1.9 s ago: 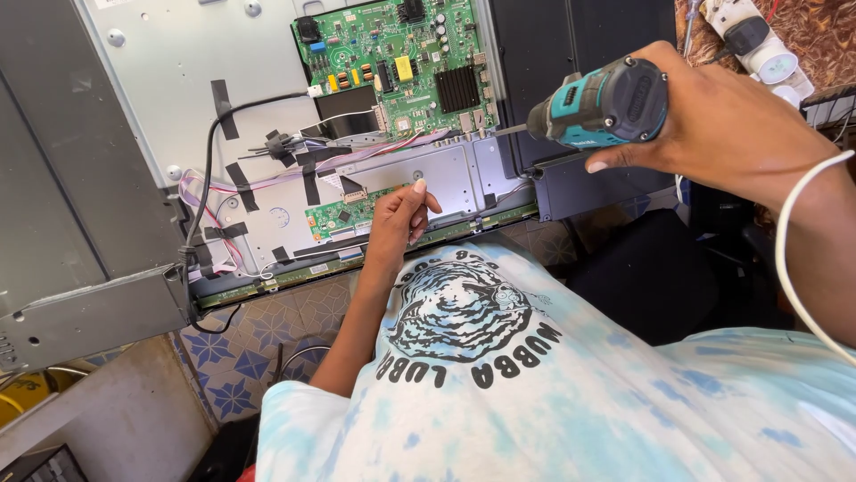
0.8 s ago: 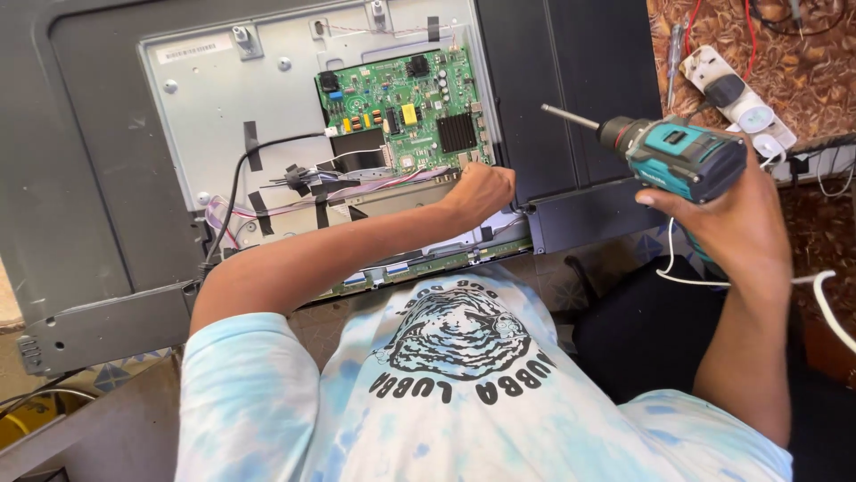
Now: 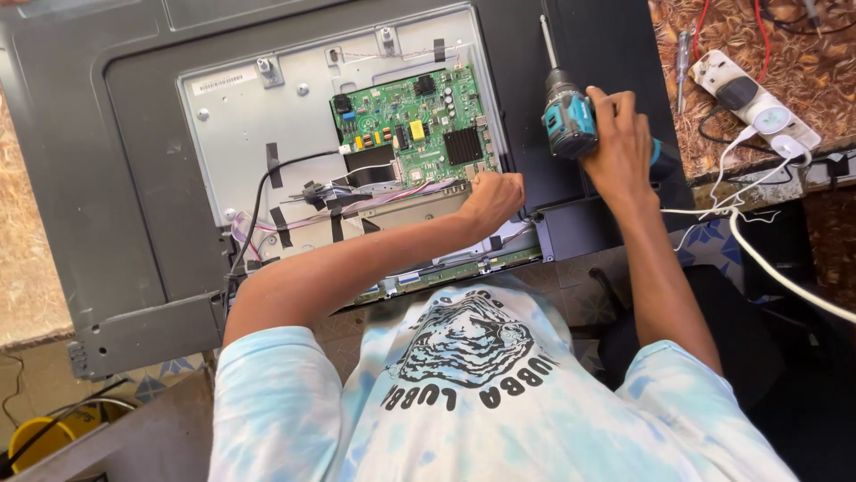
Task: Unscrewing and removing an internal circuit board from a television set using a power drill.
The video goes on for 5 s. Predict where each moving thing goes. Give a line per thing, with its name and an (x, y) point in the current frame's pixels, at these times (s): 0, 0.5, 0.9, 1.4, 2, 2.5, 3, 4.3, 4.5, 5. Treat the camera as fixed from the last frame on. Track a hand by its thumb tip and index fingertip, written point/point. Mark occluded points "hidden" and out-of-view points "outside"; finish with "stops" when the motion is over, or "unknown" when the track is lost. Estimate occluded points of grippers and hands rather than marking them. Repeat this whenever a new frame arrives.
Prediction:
teal cordless drill: (572, 123) (558, 118) (548, 122) (555, 126) stops
left hand: (488, 185)/(493, 194) (494, 188)/(496, 185) (498, 199)/(499, 201) (461, 223)/(461, 217) (414, 211)/(413, 224) (423, 217)/(418, 229) (422, 223)/(425, 236) (418, 222)/(431, 241) (420, 220)/(433, 239) (419, 213)/(434, 229)
right hand: (589, 140)/(594, 89) (574, 138)/(578, 87) (571, 150)/(570, 88) (546, 182)/(544, 170) (507, 193)/(510, 183) (493, 185)/(502, 176) (497, 192)/(502, 191) (496, 180)/(493, 168) (491, 193)/(488, 183) (484, 202)/(483, 201)

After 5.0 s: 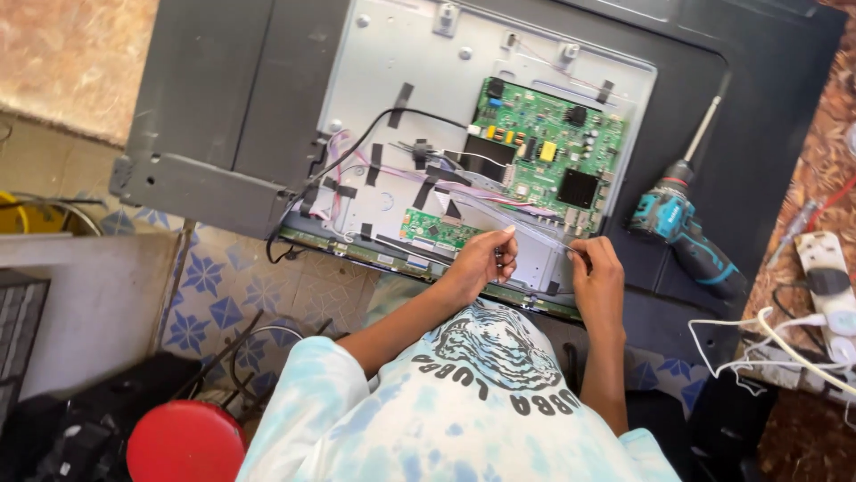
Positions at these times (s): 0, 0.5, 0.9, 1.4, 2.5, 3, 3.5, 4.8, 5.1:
clear-handled tester screwdriver: (794, 230) (794, 230) (794, 230) (794, 230) hidden hidden (721, 313) (616, 274) (618, 274)
long silver metal strip: (506, 218) (511, 222) (529, 228) (526, 222) (536, 217) (520, 222) (529, 229) (519, 226) (517, 226)
left hand: (509, 229)/(513, 250) (513, 237)/(515, 259) (517, 232)/(519, 259) (519, 235)/(520, 259) (548, 242)/(539, 268) (568, 249)/(571, 235) (577, 253)/(571, 253) (563, 254)/(575, 250) (568, 250)/(578, 245)
right hand: (572, 253)/(573, 252) (572, 256)/(571, 259) (592, 261)/(579, 247) (586, 267)/(574, 242) (745, 265)/(729, 257) (799, 284)/(793, 279) (776, 301)/(776, 297) (587, 246)/(590, 248) (587, 244)/(590, 248)

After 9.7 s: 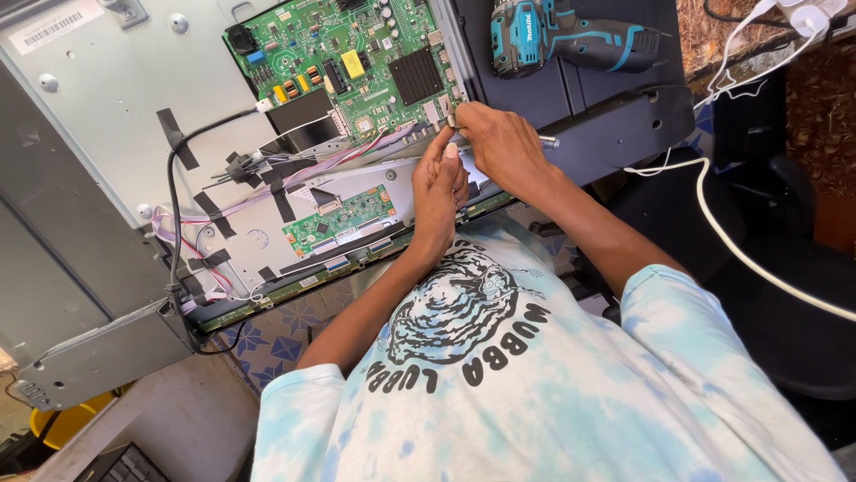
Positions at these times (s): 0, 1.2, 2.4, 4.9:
clear-handled tester screwdriver: (515, 135) (513, 132) (517, 112) (522, 113)
left hand: (451, 149)/(452, 127) (453, 144)/(454, 122) (264, 117)/(267, 115) (349, 105)/(357, 55)
right hand: (465, 127)/(463, 134) (465, 129)/(468, 130) (494, 122)/(476, 115) outside

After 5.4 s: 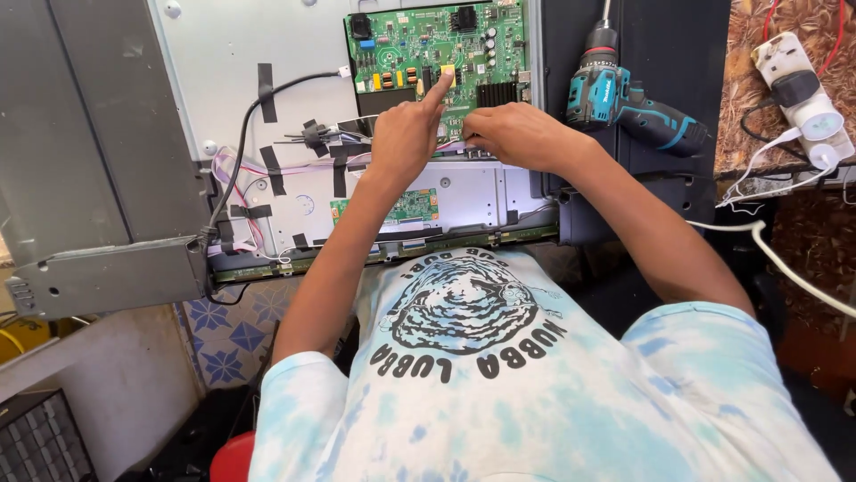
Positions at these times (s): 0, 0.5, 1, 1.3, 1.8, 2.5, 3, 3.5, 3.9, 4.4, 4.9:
pink and purple wire bundle: (361, 159) (434, 150) (438, 148) (432, 148) (428, 149) (411, 164) (422, 162) (422, 159) (423, 153) (334, 169) (337, 183)
left hand: (439, 107)/(449, 71) (440, 108)/(450, 70) (441, 110)/(450, 71) (439, 110)/(448, 69) (418, 125)/(450, 71) (429, 113)/(446, 71) (437, 109)/(449, 71) (439, 112)/(449, 74) (429, 115)/(449, 75) (408, 124)/(447, 75) (430, 146)/(422, 127)
right hand: (477, 141)/(478, 140) (470, 149)/(481, 140) (469, 140)/(478, 144) (473, 142)/(482, 141) (476, 140)/(481, 144) (456, 153)/(475, 151) (459, 153)/(461, 142) (455, 136)/(456, 139) (466, 139)/(457, 143) (441, 145)/(436, 151) (414, 236)/(407, 228)

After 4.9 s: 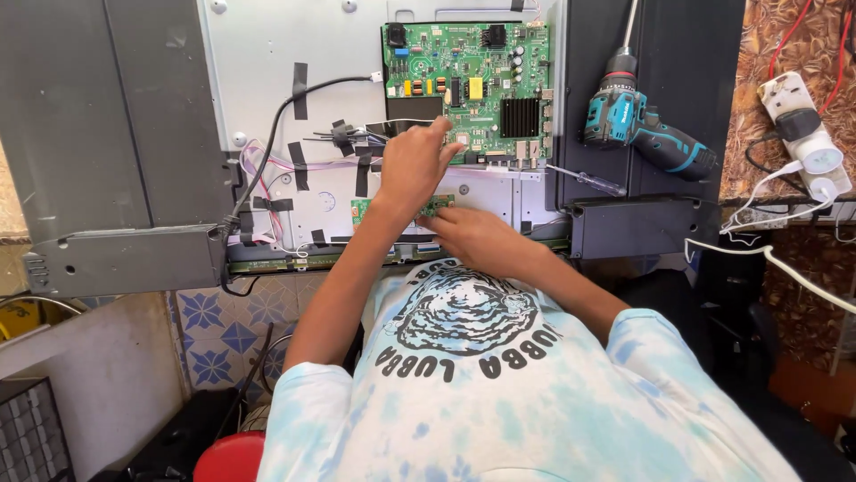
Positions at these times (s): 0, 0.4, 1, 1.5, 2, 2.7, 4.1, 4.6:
pink and purple wire bundle: (374, 174) (407, 204) (470, 165) stops
left hand: (457, 150)/(450, 132) (434, 177)/(433, 166) (460, 154)/(440, 155) (462, 141)/(461, 145) (443, 139)/(431, 138) (441, 149)/(439, 156) (436, 116)/(427, 120) (441, 143)/(435, 116)
right hand: (438, 235)/(431, 226) (491, 127)/(488, 127) (486, 142)/(481, 137) (489, 142)/(484, 137) (501, 141)/(485, 138) (510, 147)/(486, 142) (510, 151)/(485, 142) (506, 145)/(484, 137)

